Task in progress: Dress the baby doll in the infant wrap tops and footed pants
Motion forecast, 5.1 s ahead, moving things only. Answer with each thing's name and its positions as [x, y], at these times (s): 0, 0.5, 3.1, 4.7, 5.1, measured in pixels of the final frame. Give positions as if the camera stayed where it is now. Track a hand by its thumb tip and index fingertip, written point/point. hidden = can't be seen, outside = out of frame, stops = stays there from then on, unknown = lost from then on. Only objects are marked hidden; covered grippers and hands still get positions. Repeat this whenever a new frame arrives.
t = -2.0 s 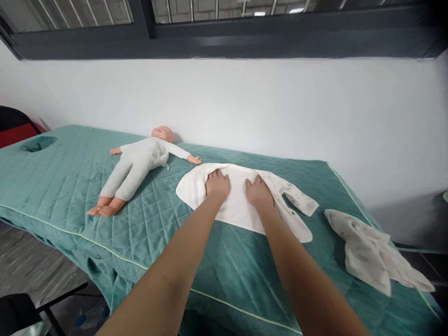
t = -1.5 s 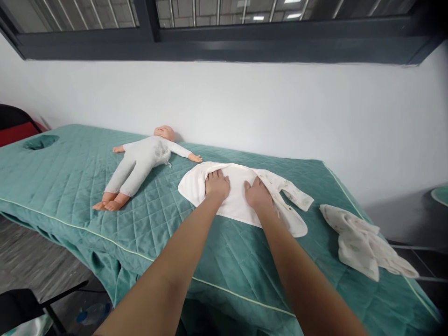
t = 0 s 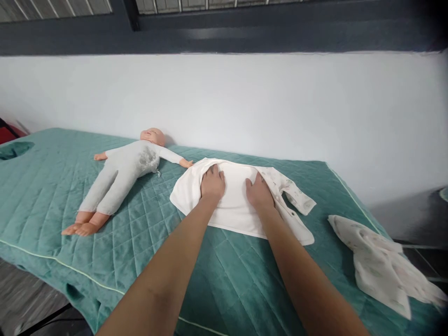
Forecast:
left hand: [222, 171]/[215, 164] [223, 180]/[214, 171] unknown

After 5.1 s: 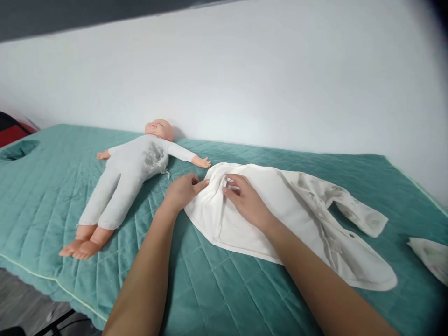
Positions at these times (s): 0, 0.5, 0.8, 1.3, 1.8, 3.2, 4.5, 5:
white printed infant wrap top: [272, 215] [269, 214] [269, 214] [276, 214] [277, 214] [293, 219] [286, 221] [276, 213]
left hand: [209, 181]/[200, 187] [210, 198]/[186, 214] [210, 202]/[190, 213] [259, 212]/[258, 216] [195, 185]/[200, 179] [268, 256]/[266, 228] [197, 230]/[191, 224] [225, 177]/[222, 176]
right hand: [225, 186]/[224, 175] [227, 183]/[227, 178] [227, 182]/[227, 177] [235, 183]/[241, 170] [249, 178]/[249, 169] [261, 179]/[258, 173] [240, 188]/[235, 178] [240, 186]/[241, 172]

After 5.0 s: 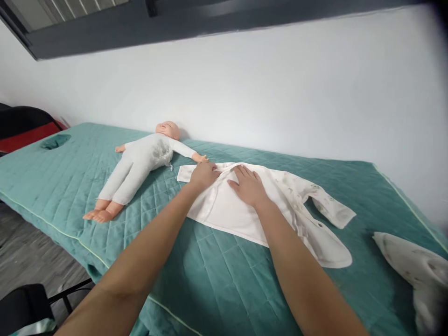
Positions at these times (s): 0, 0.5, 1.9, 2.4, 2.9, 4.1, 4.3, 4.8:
white printed infant wrap top: [260, 204] [257, 203] [257, 207] [249, 203] [250, 204] [247, 201] stops
left hand: [219, 171]/[217, 171] [220, 155]/[219, 156] [226, 222]/[221, 227] [221, 214]/[220, 217] [220, 213]/[219, 216] [288, 194]/[290, 190] [283, 190]/[286, 186] [282, 189]/[287, 178]
right hand: [230, 179]/[233, 168] [225, 180]/[224, 172] [285, 234]/[281, 237] [332, 215]/[339, 212] [352, 209]/[348, 195] [328, 204]/[324, 202] [333, 203]/[332, 200] [332, 209]/[329, 201]

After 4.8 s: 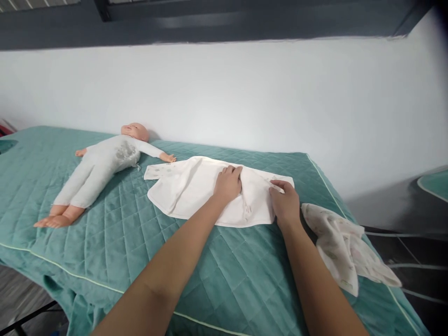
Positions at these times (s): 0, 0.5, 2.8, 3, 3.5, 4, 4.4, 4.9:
baby doll with white cloth body: [106, 158] [106, 158] [111, 151] [119, 148] [212, 172] [224, 177] [217, 179] [223, 178]
left hand: [237, 178]/[242, 168] [246, 175]/[248, 179] [88, 149]/[97, 153] [94, 149]/[114, 157] [191, 176]/[205, 171] unknown
right hand: [271, 189]/[271, 183] [252, 190]/[253, 181] [119, 130]/[134, 131] [132, 122]/[154, 124] [222, 138]/[237, 137] [228, 143]/[239, 141] [192, 160]/[192, 153] [190, 161]/[189, 156]

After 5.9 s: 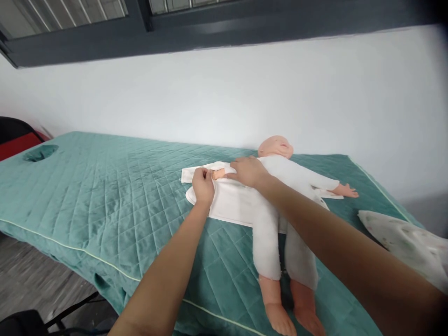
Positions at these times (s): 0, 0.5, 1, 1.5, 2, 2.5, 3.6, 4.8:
baby doll with white cloth body: [280, 187] [279, 188] [278, 190] [276, 186] [253, 186] [248, 189] [243, 184] [239, 183]
white printed infant wrap top: [242, 201] [241, 201] [238, 198] [233, 196] [271, 204] [272, 204] [267, 204] [267, 199]
left hand: [209, 170]/[210, 173] [215, 172]/[215, 173] [211, 174]/[205, 170] [211, 173]/[212, 174] [221, 166]/[221, 168] [265, 172]/[266, 176] [284, 170]/[286, 163] [272, 171]/[279, 172]
right hand: [226, 174]/[234, 171] [231, 164]/[236, 159] [305, 172]/[304, 174] [299, 170]/[297, 171] [273, 177]/[270, 168] [268, 178]/[263, 166] [269, 182]/[262, 171] [332, 177]/[336, 184]

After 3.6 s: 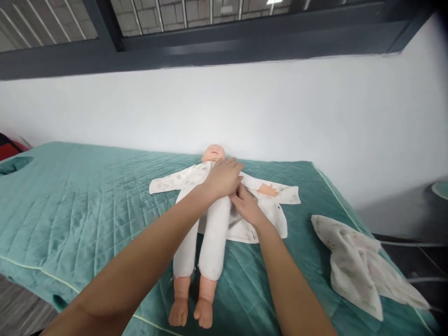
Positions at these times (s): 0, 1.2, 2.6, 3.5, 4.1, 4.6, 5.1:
white printed infant wrap top: [237, 210] [242, 205] [214, 199] [210, 195] [208, 191] [204, 193] [200, 193]
left hand: [241, 177]/[246, 171] [236, 178]/[242, 179] [213, 159]/[216, 158] [187, 174]/[189, 176] [176, 224]/[180, 212] [175, 223]/[176, 222] [174, 220]/[179, 210]
right hand: [228, 190]/[227, 179] [287, 183]/[291, 190] [222, 189]/[215, 188] [246, 185]/[243, 192] [237, 199]/[237, 198] [229, 228]/[232, 209] [225, 214]/[221, 210]

